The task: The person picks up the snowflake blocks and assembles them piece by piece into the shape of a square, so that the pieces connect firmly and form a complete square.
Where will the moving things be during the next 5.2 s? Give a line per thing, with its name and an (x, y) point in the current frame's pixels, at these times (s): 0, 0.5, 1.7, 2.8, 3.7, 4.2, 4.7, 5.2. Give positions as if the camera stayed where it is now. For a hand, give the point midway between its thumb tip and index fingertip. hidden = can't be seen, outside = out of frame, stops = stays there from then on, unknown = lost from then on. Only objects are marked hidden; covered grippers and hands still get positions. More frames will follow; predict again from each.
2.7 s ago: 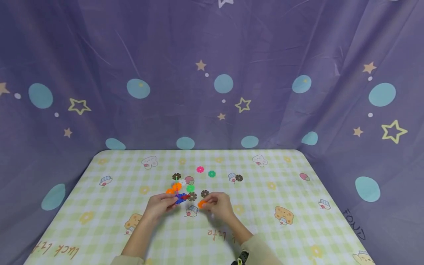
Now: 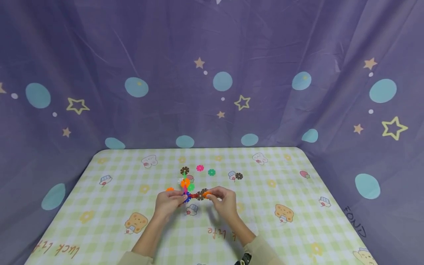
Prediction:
multicolored snowflake block assembly: (186, 189) (184, 189) (178, 187) (178, 187) (180, 188) (181, 187) (182, 186) (188, 186)
orange snowflake block: (207, 195) (205, 195) (199, 190) (198, 192) (200, 192) (201, 193) (201, 194) (197, 203)
brown snowflake block: (204, 191) (204, 191) (204, 191) (203, 194) (208, 192) (208, 194) (207, 196) (202, 208)
left hand: (180, 195) (178, 195) (171, 192) (171, 192) (173, 192) (175, 192) (175, 190) (179, 184)
right hand: (202, 194) (200, 195) (205, 184) (200, 194) (205, 190) (204, 192) (203, 195) (199, 207)

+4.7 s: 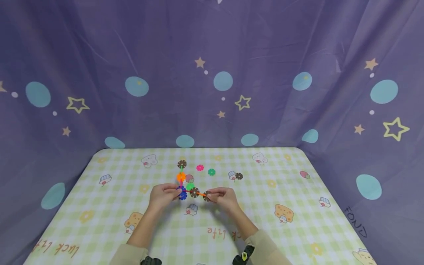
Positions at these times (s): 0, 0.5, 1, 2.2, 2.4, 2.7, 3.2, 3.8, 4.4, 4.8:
multicolored snowflake block assembly: (182, 185) (188, 186) (192, 184) (187, 174) (176, 170) (166, 167) (162, 167) (171, 170) (182, 173) (187, 174)
orange snowflake block: (201, 194) (197, 203) (199, 203) (190, 190) (180, 184) (171, 181) (167, 181) (174, 184) (183, 187) (187, 188)
brown snowflake block: (207, 196) (201, 208) (201, 209) (193, 197) (183, 191) (174, 187) (170, 187) (177, 191) (185, 194) (188, 194)
blue snowflake block: (183, 197) (183, 197) (183, 197) (183, 197) (183, 197) (183, 197) (183, 197) (190, 198) (195, 193) (194, 193)
left hand: (175, 189) (179, 184) (180, 185) (185, 196) (176, 191) (166, 188) (162, 188) (169, 192) (177, 194) (180, 194)
right hand: (203, 194) (199, 207) (198, 208) (190, 196) (187, 194) (180, 195) (178, 198) (186, 198) (193, 193) (192, 193)

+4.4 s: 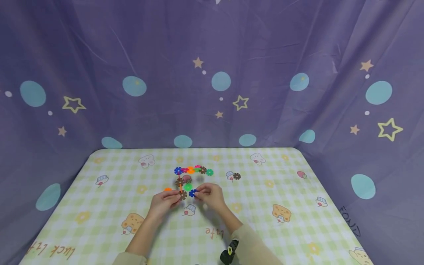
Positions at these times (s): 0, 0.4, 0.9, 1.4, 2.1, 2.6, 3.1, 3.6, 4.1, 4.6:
blue snowflake block: (193, 193) (192, 193) (193, 194) (192, 195) (188, 187) (187, 187) (186, 187) (189, 189) stops
teal snowflake block: (210, 172) (210, 172) (210, 172) (210, 172) (210, 172) (209, 173) (210, 183) (208, 196) (203, 199) (200, 190)
right hand: (190, 193) (190, 193) (191, 195) (190, 195) (210, 180) (204, 176) (204, 184) (201, 198) (198, 196) (197, 188)

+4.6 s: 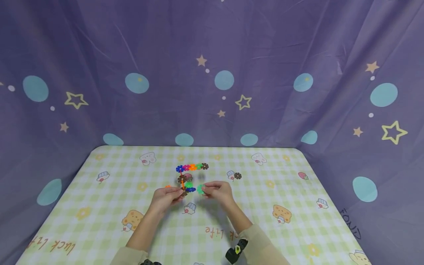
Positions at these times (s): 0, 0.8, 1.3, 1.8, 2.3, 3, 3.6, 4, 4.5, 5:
multicolored snowflake block assembly: (182, 172) (184, 173) (186, 174) (188, 170) (173, 166) (163, 166) (159, 167) (161, 168) (172, 171) (177, 171)
orange snowflake block: (183, 185) (184, 186) (187, 186) (188, 184) (174, 180) (165, 179) (162, 179) (164, 181) (173, 184) (177, 184)
brown snowflake block: (185, 192) (186, 192) (188, 193) (189, 191) (176, 186) (167, 185) (164, 185) (166, 187) (174, 190) (178, 190)
blue snowflake block: (191, 189) (192, 189) (194, 191) (195, 191) (182, 185) (173, 183) (170, 183) (172, 184) (181, 188) (184, 189)
teal snowflake block: (201, 189) (202, 190) (202, 191) (202, 192) (189, 183) (182, 181) (179, 181) (180, 182) (188, 188) (192, 188)
light green snowflake block: (189, 185) (189, 185) (189, 185) (189, 185) (189, 185) (189, 186) (190, 187) (195, 191) (199, 189) (202, 187)
right hand: (198, 187) (198, 186) (197, 188) (198, 188) (190, 182) (182, 184) (183, 188) (188, 190) (194, 189) (197, 187)

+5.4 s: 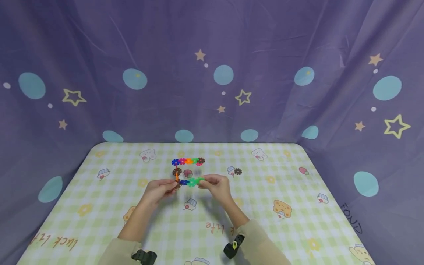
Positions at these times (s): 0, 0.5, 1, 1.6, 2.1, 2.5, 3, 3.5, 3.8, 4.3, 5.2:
right hand: (195, 180) (193, 181) (196, 180) (199, 182) (198, 185) (200, 182) (200, 184) (201, 185) (202, 185) (200, 186) (217, 177)

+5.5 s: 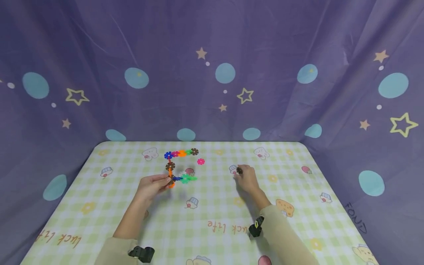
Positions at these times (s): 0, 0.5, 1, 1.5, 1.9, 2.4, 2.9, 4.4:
multicolored snowflake block assembly: (170, 159) (168, 160) (177, 167) (186, 165) (186, 160) (188, 160) (188, 161) (202, 169)
orange snowflake block: (171, 173) (169, 174) (177, 180) (187, 178) (187, 174) (189, 174) (190, 174) (195, 178)
brown snowflake block: (172, 180) (170, 180) (179, 188) (188, 186) (187, 181) (189, 181) (190, 181) (192, 184)
blue snowflake block: (178, 179) (176, 179) (185, 187) (194, 185) (194, 180) (195, 179) (196, 179) (199, 186)
teal snowflake block: (185, 178) (184, 178) (193, 187) (201, 185) (201, 180) (203, 179) (204, 180) (206, 191)
light green snowflake block: (193, 178) (191, 177) (200, 187) (208, 185) (209, 180) (210, 180) (212, 180) (211, 194)
brown snowflake block: (239, 170) (235, 178) (226, 187) (223, 186) (223, 182) (219, 180) (218, 181) (216, 197)
left hand: (165, 178) (163, 178) (172, 186) (181, 184) (181, 179) (183, 178) (184, 179) (186, 181)
right hand: (231, 171) (229, 179) (221, 187) (219, 186) (219, 182) (216, 178) (214, 179) (213, 196)

